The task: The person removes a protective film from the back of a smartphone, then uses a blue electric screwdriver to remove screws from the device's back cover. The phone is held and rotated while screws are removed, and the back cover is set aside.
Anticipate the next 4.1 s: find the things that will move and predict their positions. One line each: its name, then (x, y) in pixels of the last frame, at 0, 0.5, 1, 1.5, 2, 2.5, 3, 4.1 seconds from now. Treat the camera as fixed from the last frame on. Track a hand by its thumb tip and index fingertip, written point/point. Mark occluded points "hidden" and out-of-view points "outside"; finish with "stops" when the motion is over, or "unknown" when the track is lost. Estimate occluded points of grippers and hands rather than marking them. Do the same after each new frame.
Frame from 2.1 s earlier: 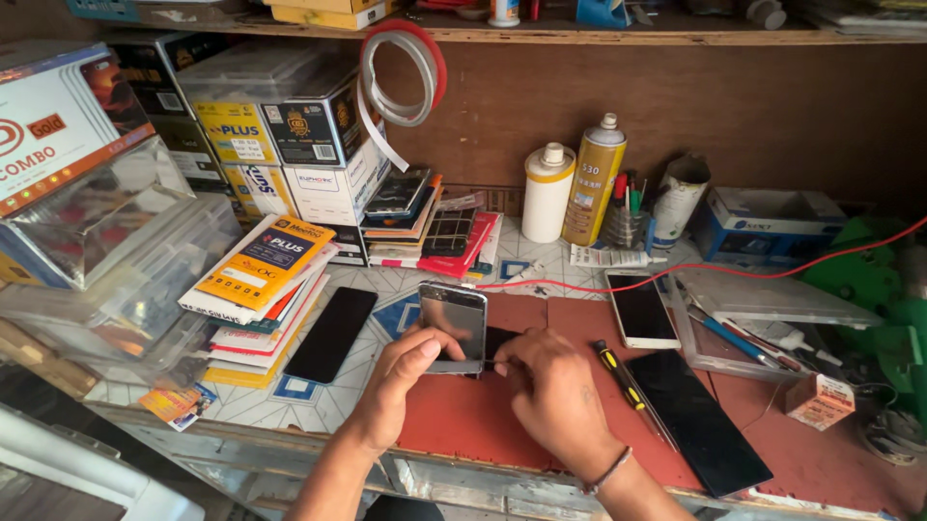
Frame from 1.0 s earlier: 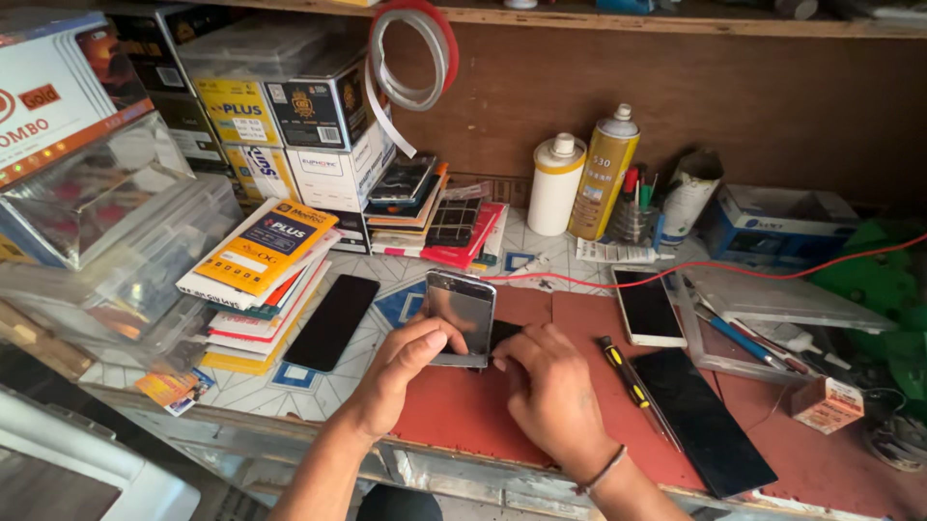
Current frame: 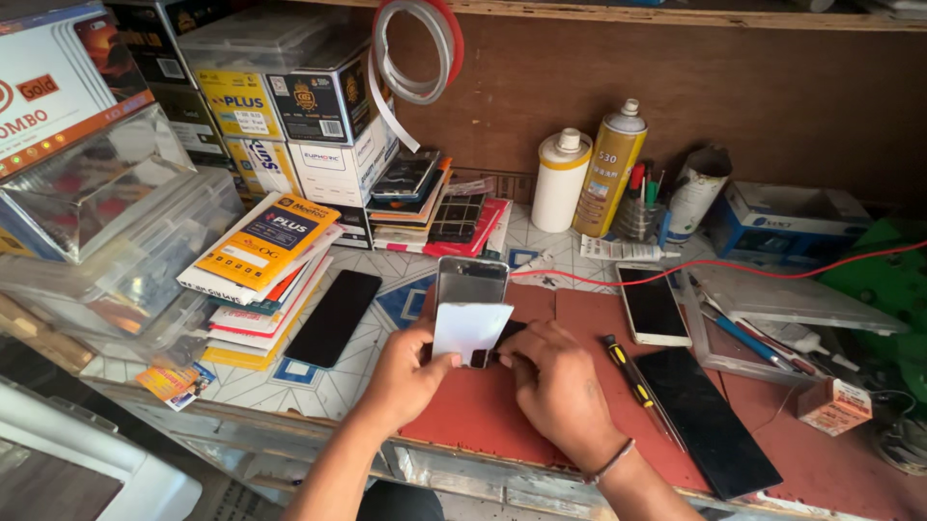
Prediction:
opened silver smartphone body: (471, 297) (465, 299) (464, 308) stops
thin white and grey backing sheet: (469, 333) (462, 338) (454, 354) (448, 353) (441, 362) stops
left hand: (458, 357)/(463, 342) (456, 354)/(463, 336) (451, 359)/(468, 351) (438, 360)/(466, 352) stops

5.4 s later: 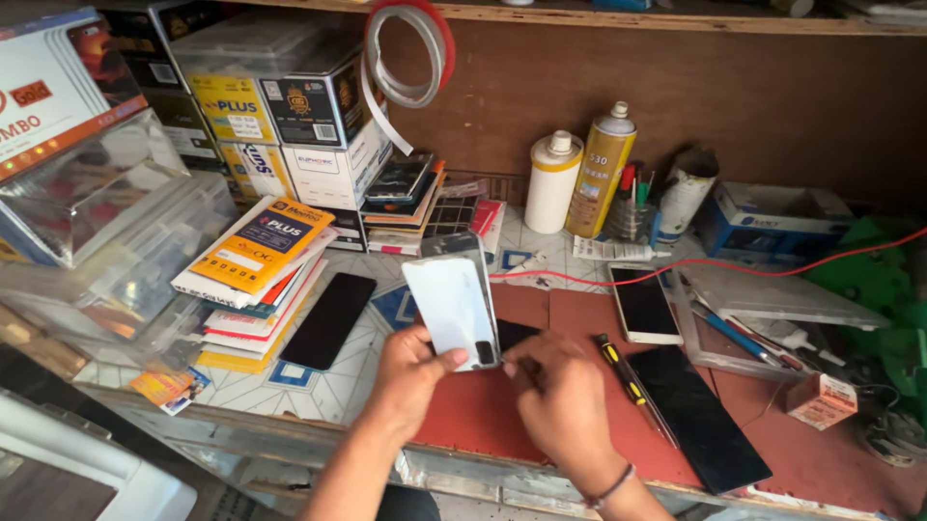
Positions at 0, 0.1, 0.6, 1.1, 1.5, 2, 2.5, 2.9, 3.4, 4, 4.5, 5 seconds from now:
opened silver smartphone body: (471, 275) (476, 277) (481, 297) (466, 311) (450, 300) (487, 289) (509, 291) (449, 288) (459, 289) (447, 300) (449, 309) (464, 308)
thin white and grey backing sheet: (450, 310) (455, 312) (454, 309) (438, 359) (478, 356) (543, 366) (536, 346) (539, 320) (562, 317) (550, 300) (511, 317) (525, 300)
small thin metal blade: hidden hidden (521, 353) (529, 352) (538, 345) hidden hidden hidden hidden hidden hidden hidden
left hand: (464, 356)/(465, 335) (467, 354)/(467, 332) (484, 352)/(481, 328) (478, 349)/(481, 351) (502, 349)/(503, 332) (521, 354)/(520, 342) (489, 348)/(499, 330) (466, 338)/(445, 328) (464, 341)/(443, 294) (414, 336)/(418, 298) (408, 339)/(419, 300) (438, 336)/(440, 300)
right hand: (516, 375)/(510, 364) (515, 387)/(508, 376) (537, 370)/(536, 364) (537, 362)/(540, 357) (553, 353)/(550, 347) (571, 340)/(566, 337) (597, 340)/(595, 339) (597, 337)/(600, 338) (611, 339)/(615, 342) (599, 330)/(602, 332) (558, 350)/(558, 342) (526, 365)/(525, 353)

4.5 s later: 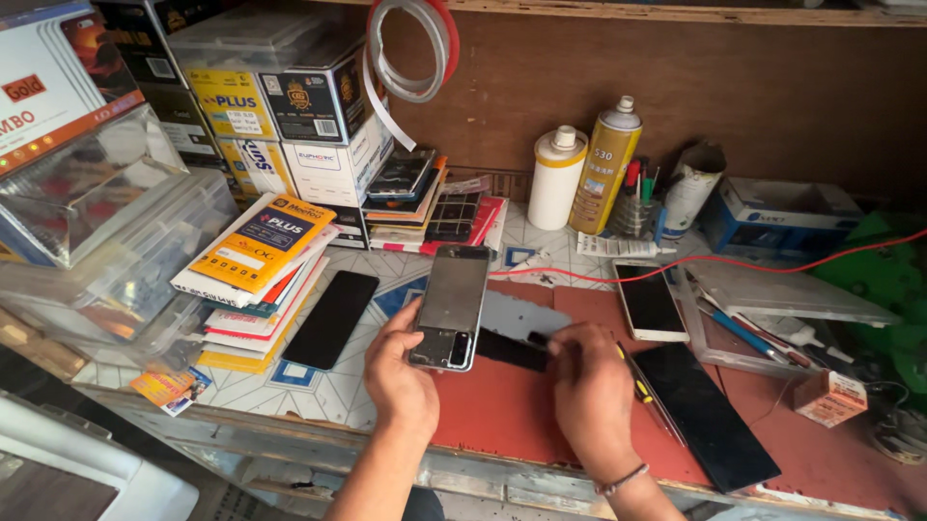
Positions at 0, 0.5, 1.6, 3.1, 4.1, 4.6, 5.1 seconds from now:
opened silver smartphone body: (452, 307) (467, 306) (474, 301) (474, 318) (454, 313) (478, 329) (540, 331)
thin white and grey backing sheet: (521, 317) (510, 302) stops
cracked black phone screen: (495, 346) (495, 346) (494, 364) (505, 348) (464, 360) (454, 368) (413, 338)
left hand: (411, 338)/(422, 298) (441, 334)/(443, 297) (438, 326)/(435, 296) (402, 316)/(401, 307) (385, 316)/(386, 318) (416, 316)/(415, 315) (494, 342)/(491, 332)
right hand: (563, 347)/(563, 340) (530, 363)/(530, 351) (514, 397)/(512, 382) (542, 354)/(545, 343) (508, 382)/(514, 373) (513, 379)/(520, 368) (561, 347)/(561, 341)

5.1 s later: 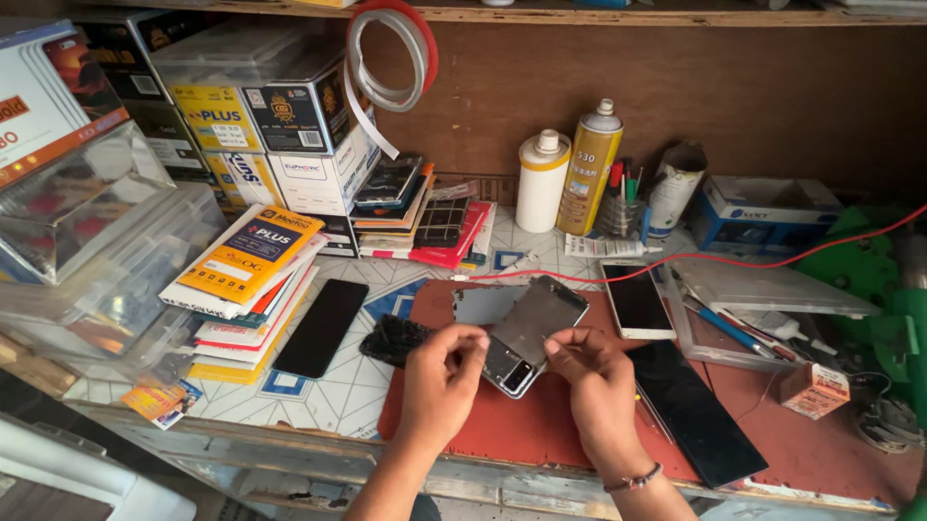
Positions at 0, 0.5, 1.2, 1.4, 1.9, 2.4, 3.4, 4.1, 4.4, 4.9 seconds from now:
opened silver smartphone body: (530, 333) (531, 337) (517, 347) (513, 349) (518, 363) (513, 352) stops
cracked black phone screen: (404, 344) (430, 362) (416, 315) (398, 311) (378, 349) stops
left hand: (485, 345)/(481, 336) (422, 398)/(436, 329) (420, 333)/(400, 295) (415, 330)/(388, 285) (526, 430)/(508, 358) (491, 390)/(500, 349) (535, 470)/(538, 417) (547, 463)/(531, 418) (548, 448)/(546, 434) (536, 445)/(537, 423)
right hand: (551, 348)/(552, 342) (553, 346)/(554, 341) (539, 354)/(540, 349) (537, 352)/(538, 346) (554, 362)/(553, 356) (538, 345)/(544, 333) (531, 345)/(540, 340) (567, 410)/(568, 401) (572, 423)/(572, 397) (564, 483)/(555, 426)

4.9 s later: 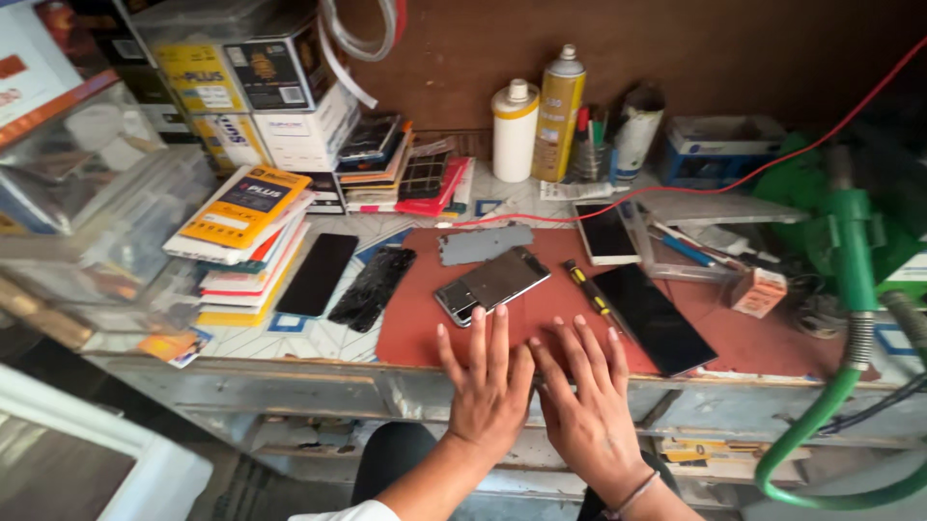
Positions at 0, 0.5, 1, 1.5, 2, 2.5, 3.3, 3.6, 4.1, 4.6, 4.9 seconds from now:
grey wooden drawer: (530, 402) (529, 406) (527, 448) (533, 477) stops
blue electric screwdriver: hidden hidden hidden (439, 450) (439, 450) (439, 450) (439, 450) (439, 450) (439, 450) (439, 450) (461, 442)
left hand: (522, 364)/(521, 345) (544, 373)/(553, 350) (536, 442)/(542, 407) (541, 479)/(540, 463) (533, 482)/(526, 467) (531, 480)/(526, 463) (532, 480)/(528, 454) (530, 481)/(526, 458) (532, 481)/(529, 455) (538, 479)/(527, 452) (532, 431)/(507, 437)
right hand: (548, 391)/(536, 341) (548, 401)/(542, 341) (552, 453)/(546, 421) (538, 453)/(525, 437) (536, 409)/(536, 396) (539, 432)/(537, 426) (566, 421)/(567, 406) (563, 418)/(568, 405) (561, 432)/(561, 431) (561, 447)/(547, 448) (547, 445)/(537, 444)

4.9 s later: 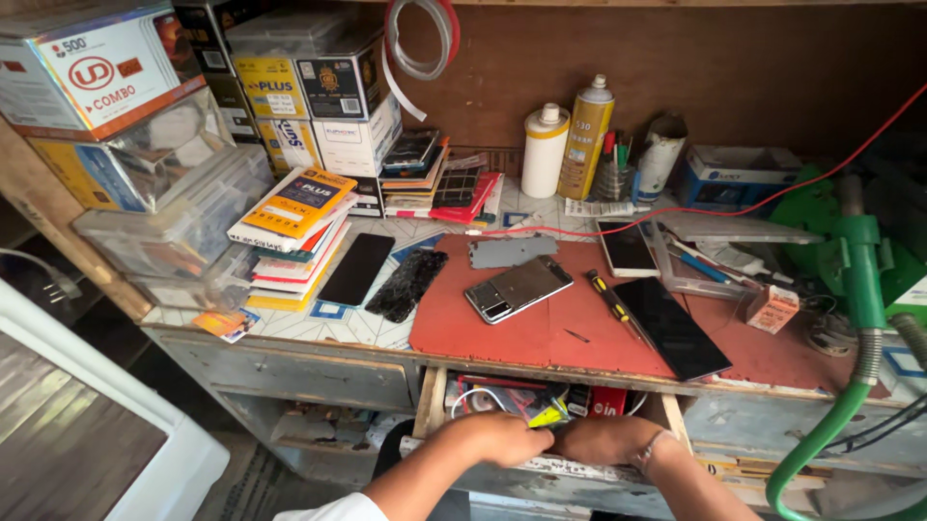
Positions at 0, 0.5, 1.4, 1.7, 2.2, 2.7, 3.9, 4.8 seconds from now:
grey wooden drawer: (550, 473) (550, 473) (550, 473) (550, 473) (548, 466) (547, 402) stops
blue electric screwdriver: (480, 435) (502, 433) (530, 343) (527, 321) (532, 323) (527, 289) (481, 260) (609, 284)
left hand: (546, 434)/(521, 441) (488, 435)/(486, 421) (529, 370)/(527, 329) (554, 395)/(526, 316) (577, 427)/(534, 360) (562, 353)/(540, 364) (468, 281)/(470, 243) (543, 324)/(511, 271)
right hand: (559, 453)/(548, 452) (543, 435)/(547, 429) (567, 376)/(584, 358) (570, 337)/(582, 331) (581, 314)/(593, 327) (578, 288)/(592, 298) (605, 277)/(611, 262) (635, 265)/(638, 245)

